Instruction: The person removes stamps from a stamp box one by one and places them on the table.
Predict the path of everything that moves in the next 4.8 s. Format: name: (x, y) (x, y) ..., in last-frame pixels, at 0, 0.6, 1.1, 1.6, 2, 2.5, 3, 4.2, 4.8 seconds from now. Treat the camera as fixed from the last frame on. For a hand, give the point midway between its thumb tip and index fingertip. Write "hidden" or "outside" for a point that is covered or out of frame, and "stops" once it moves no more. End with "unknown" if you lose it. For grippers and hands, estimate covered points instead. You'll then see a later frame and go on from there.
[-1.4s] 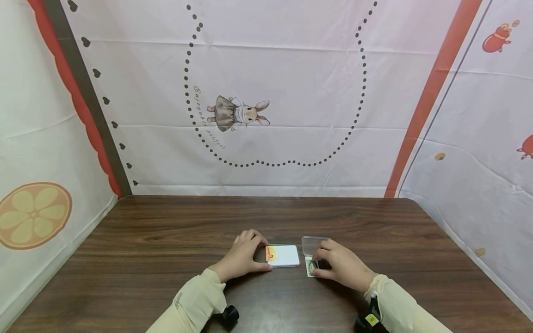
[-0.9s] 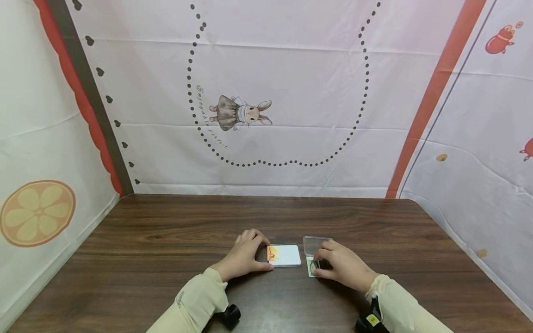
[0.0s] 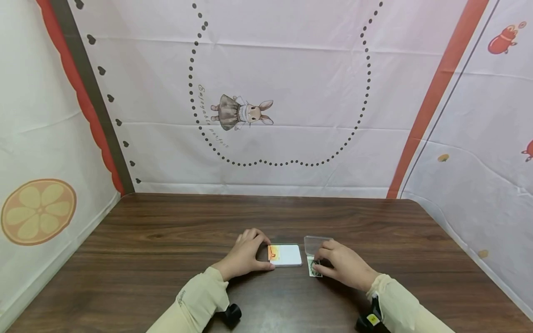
right hand: (311, 267) (311, 267) (309, 264) (306, 263) (303, 263) (300, 262) (295, 261) (281, 257) (276, 256)

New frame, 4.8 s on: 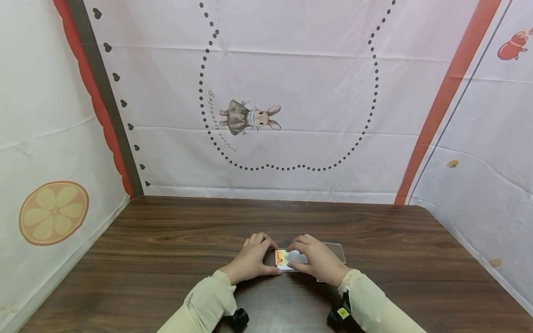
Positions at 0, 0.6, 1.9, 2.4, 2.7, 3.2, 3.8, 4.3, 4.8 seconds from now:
orange and yellow stamp: (281, 257) (281, 257) (281, 257) (281, 257) (281, 256) (283, 257) (286, 257) (288, 258) (292, 258)

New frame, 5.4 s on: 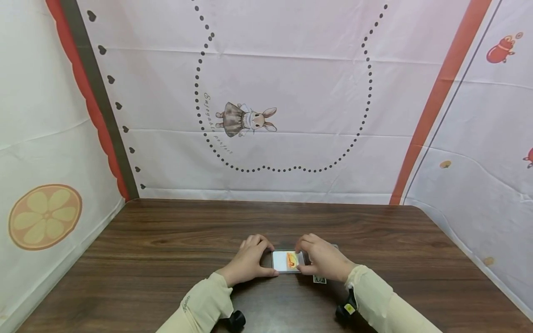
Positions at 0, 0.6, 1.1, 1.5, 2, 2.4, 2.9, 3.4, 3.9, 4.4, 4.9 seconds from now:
orange and yellow stamp: (292, 261) (295, 262) (297, 262) (298, 262) (300, 263) (301, 264) (303, 264) (307, 264) (311, 265) (316, 267) (318, 268)
right hand: (293, 262) (296, 263) (298, 263) (299, 264) (302, 265) (303, 265) (304, 267) (308, 267) (312, 268) (317, 269) (320, 270)

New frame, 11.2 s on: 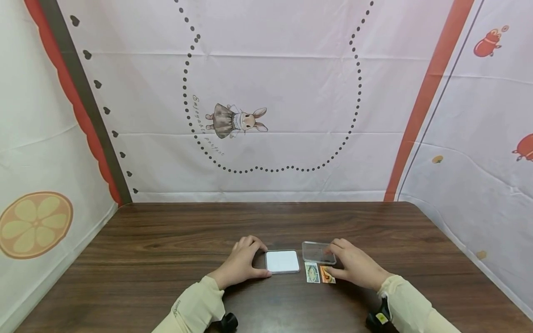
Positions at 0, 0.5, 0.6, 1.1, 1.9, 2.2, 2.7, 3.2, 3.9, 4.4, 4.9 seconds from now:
right hand: (322, 263) (321, 263) (320, 262) (320, 261) (318, 258) (319, 255) stops

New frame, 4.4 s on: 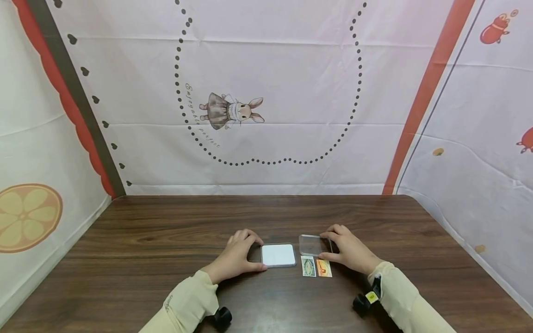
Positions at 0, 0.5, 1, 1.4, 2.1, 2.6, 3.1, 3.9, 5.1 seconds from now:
clear plastic box lid: (316, 245) (317, 246) (317, 246) (317, 247) (317, 246) (315, 247) (310, 247) (307, 248) (294, 251)
right hand: (317, 248) (318, 249) (319, 250) (318, 251) (318, 251) (316, 252) (312, 252) (308, 254) (295, 255)

